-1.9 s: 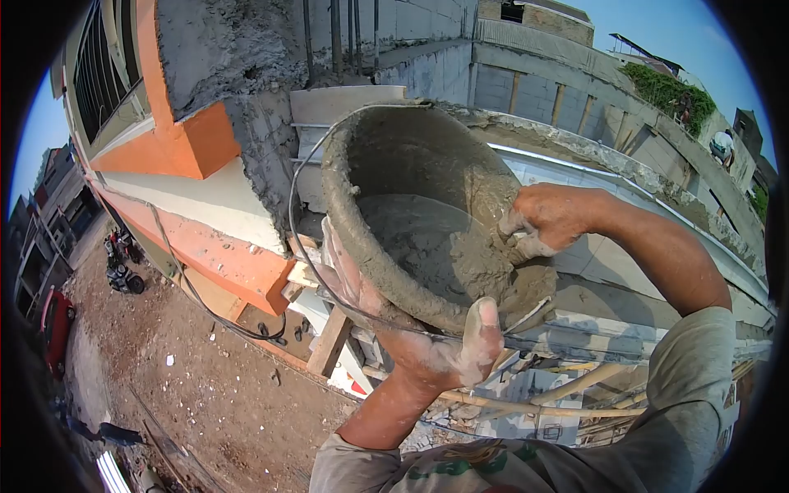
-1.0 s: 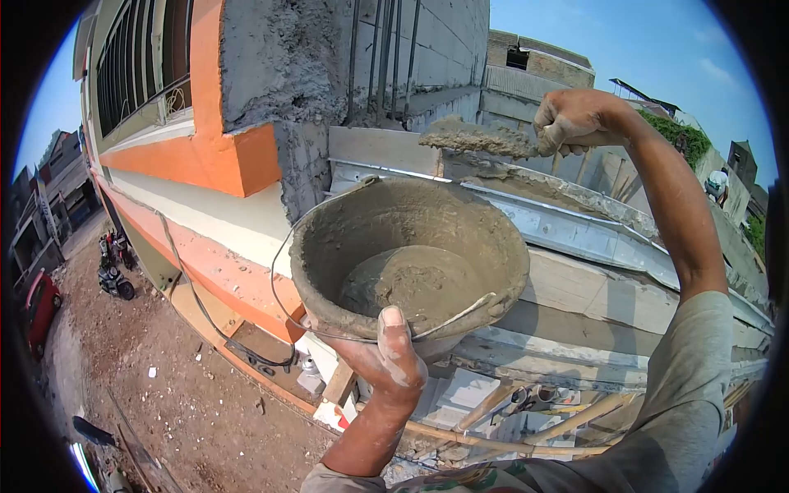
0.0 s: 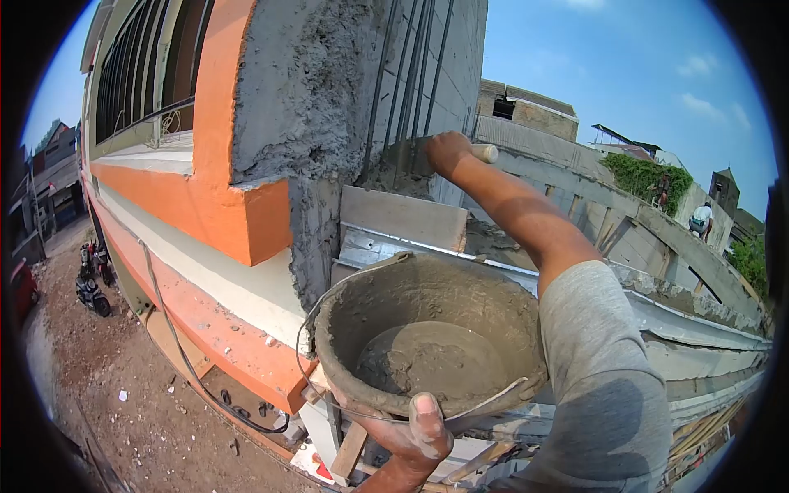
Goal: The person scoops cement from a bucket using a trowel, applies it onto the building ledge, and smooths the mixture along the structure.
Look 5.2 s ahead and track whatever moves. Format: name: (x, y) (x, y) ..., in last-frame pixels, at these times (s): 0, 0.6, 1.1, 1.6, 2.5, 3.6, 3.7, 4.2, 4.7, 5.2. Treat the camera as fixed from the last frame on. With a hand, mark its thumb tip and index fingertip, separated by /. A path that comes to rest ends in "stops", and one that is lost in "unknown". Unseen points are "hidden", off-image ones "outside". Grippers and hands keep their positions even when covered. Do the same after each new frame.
cement bucket with wire handle: (429, 341) (439, 342) (436, 343) (444, 344) (463, 352) (584, 357) (586, 353) (528, 362) (479, 363) (438, 353)
trowel with wooden handle: (422, 157) (425, 154) (430, 156) (434, 153) (465, 170) (560, 355) (558, 358) (510, 358) (519, 293) (475, 148)
left hand: (427, 403)/(341, 360) (422, 410)/(339, 370) (434, 427)/(345, 381) (425, 411)/(343, 368) (418, 409)/(353, 365) (586, 399)/(528, 358) (589, 393)/(531, 353) (518, 400)/(443, 364) (446, 403)/(373, 366) (435, 428)/(347, 384)
right hand: (435, 155)/(434, 150) (435, 162)/(436, 161) (443, 163)/(444, 162) (450, 151)/(452, 153) (486, 179)/(487, 169) (584, 344)/(583, 336) (584, 351)/(579, 343) (558, 343)/(554, 332) (579, 285)/(580, 275) (507, 144)/(510, 144)

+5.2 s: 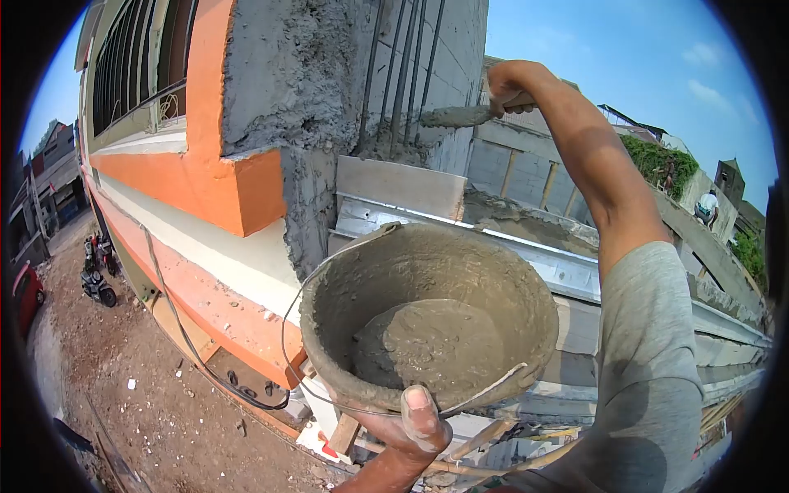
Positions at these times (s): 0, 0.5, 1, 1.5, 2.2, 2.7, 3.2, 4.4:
cement bucket with wire handle: (428, 320) hidden hidden hidden (451, 320) (459, 316) (449, 314) (458, 316)
trowel with wooden handle: (472, 116) (422, 129) (417, 114) (424, 121) (442, 124) (428, 116) (429, 126) (444, 131)
right hand: (504, 111)/(508, 112) (434, 124)/(436, 122) (428, 124)/(431, 121) (439, 125)/(440, 122) (461, 130)/(461, 128) (447, 125)/(449, 125) (452, 130)/(452, 130) (465, 134)/(464, 134)

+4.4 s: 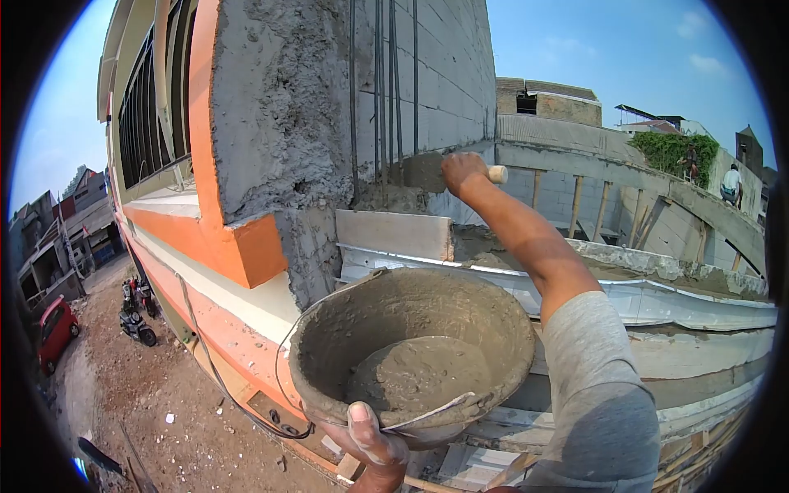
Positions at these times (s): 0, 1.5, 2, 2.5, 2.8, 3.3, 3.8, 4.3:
cement bucket with wire handle: (412, 355) (391, 358) (408, 362) (422, 364) (441, 365) (468, 389) (421, 389) (399, 382)
trowel with wooden handle: (432, 171) (407, 184) (410, 171) (444, 168) (483, 236) (490, 363) (441, 343) (420, 196)
left hand: (363, 415)/(318, 373) (368, 415)/(315, 371) (356, 411)/(313, 368) (357, 411)/(314, 372) (378, 397)/(341, 356) (466, 453)/(367, 406) (382, 428)/(323, 385) (373, 423)/(307, 386)
right hand: (452, 172)/(453, 171) (435, 183)/(436, 181) (437, 177)/(437, 177) (475, 174)/(472, 170) (548, 217)/(545, 212) (523, 354)/(523, 344) (505, 335)/(509, 325) (473, 202)/(488, 199)

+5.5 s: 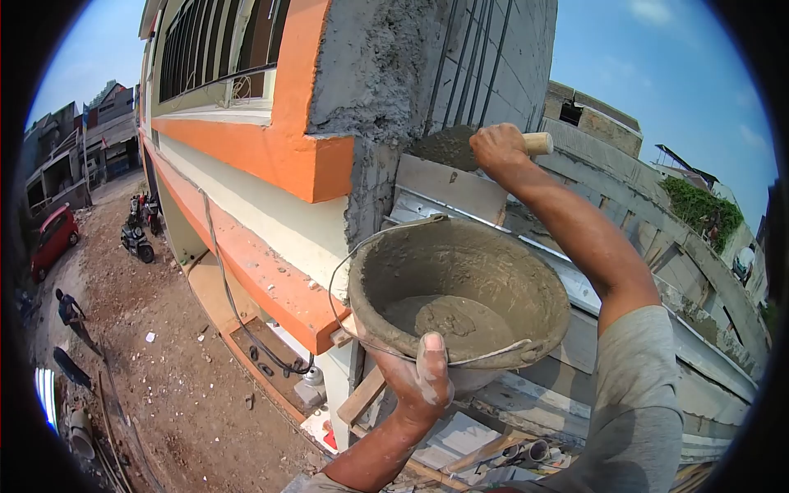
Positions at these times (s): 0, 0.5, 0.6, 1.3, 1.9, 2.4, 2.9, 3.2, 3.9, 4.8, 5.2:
cement bucket with wire handle: (456, 303) (463, 304) (464, 302) (484, 309) (518, 309) (485, 300) (481, 297) (475, 293) (469, 286) (476, 289) (475, 289)
trowel with wooden handle: (459, 148) (465, 144) (474, 134) (509, 172) (519, 334) (517, 306) (524, 268) (548, 178) (473, 147) (485, 147) (484, 141)
left hand: (436, 343)/(380, 294) (435, 343)/(379, 297) (433, 343)/(377, 297) (442, 331)/(389, 286) (505, 353)/(429, 298) (435, 300)/(399, 262) (431, 299)/(396, 262) (431, 301)/(389, 260) (423, 301)/(384, 264) (419, 303)/(394, 268) (421, 305)/(385, 267)
right hand: (487, 148)/(490, 149) (491, 150)/(492, 149) (495, 148)/(495, 147) (554, 186)/(557, 183) (532, 336)/(527, 326) (529, 308)/(532, 296) (564, 267)/(570, 263) (580, 190)/(589, 192) (496, 146)/(496, 143) (512, 154)/(511, 149) (511, 152)/(510, 148)

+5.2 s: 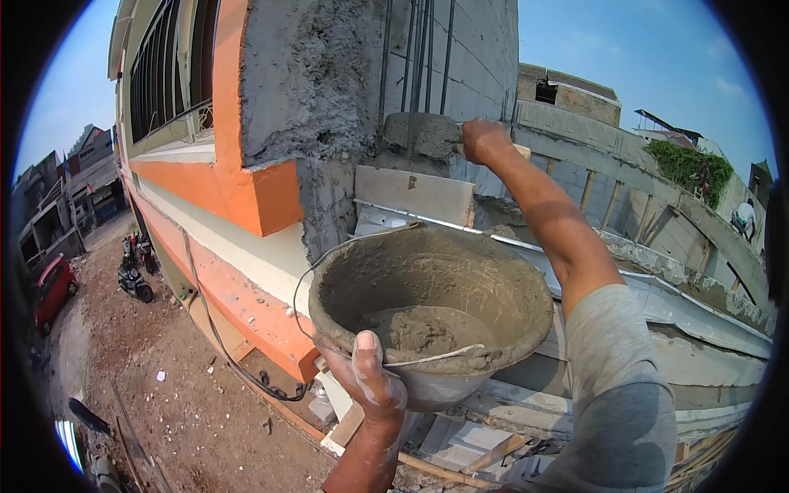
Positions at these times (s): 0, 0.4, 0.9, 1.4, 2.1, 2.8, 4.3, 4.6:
cement bucket with wire handle: (429, 313) (433, 313) (441, 311) (455, 313) (446, 325) (432, 323) stops
trowel with wooden handle: (441, 137) (436, 137) (469, 131) (591, 222) (608, 303) outside outside outside
left hand: (364, 341)/(330, 299) (364, 340)/(330, 299) (362, 337)/(337, 299) (360, 328)/(372, 292) (354, 333)/(351, 304) (337, 324)/(339, 307) (311, 255)/(313, 226) (311, 263)/(321, 237)
right hand: (472, 144)/(471, 139) (462, 140)/(462, 137) (494, 141)/(493, 137) (621, 241)/(631, 236) (613, 347)/(610, 345) outside outside outside

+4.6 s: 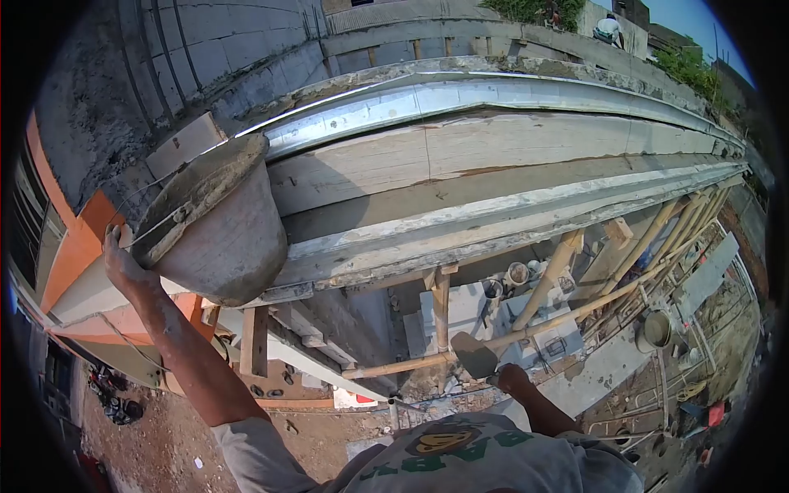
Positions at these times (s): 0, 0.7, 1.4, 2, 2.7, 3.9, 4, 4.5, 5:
cement bucket with wire handle: (215, 222) (214, 222) (210, 224) (204, 231) (217, 235) (373, 322) (377, 324) (503, 342) (609, 325)
trowel with wooden handle: (481, 361) (490, 371) (482, 374) (496, 378) (495, 386) (529, 373) (525, 358) (540, 337) (598, 332)
left hand: (111, 235)/(116, 218) (130, 251)/(139, 233) (126, 249)/(132, 248) (122, 269)/(126, 267) (121, 274)/(120, 247) (259, 401)/(242, 355) (271, 404)/(246, 358) (429, 317)/(435, 310) (580, 285)/(578, 307)
right hand: (490, 382)/(501, 381) (492, 395)/(503, 396) (487, 396)/(497, 396) (499, 398)/(508, 400) (500, 408)/(509, 407) (529, 386)/(531, 391) (526, 374)/(524, 378) (541, 346)/(531, 349) (595, 344)/(588, 339)

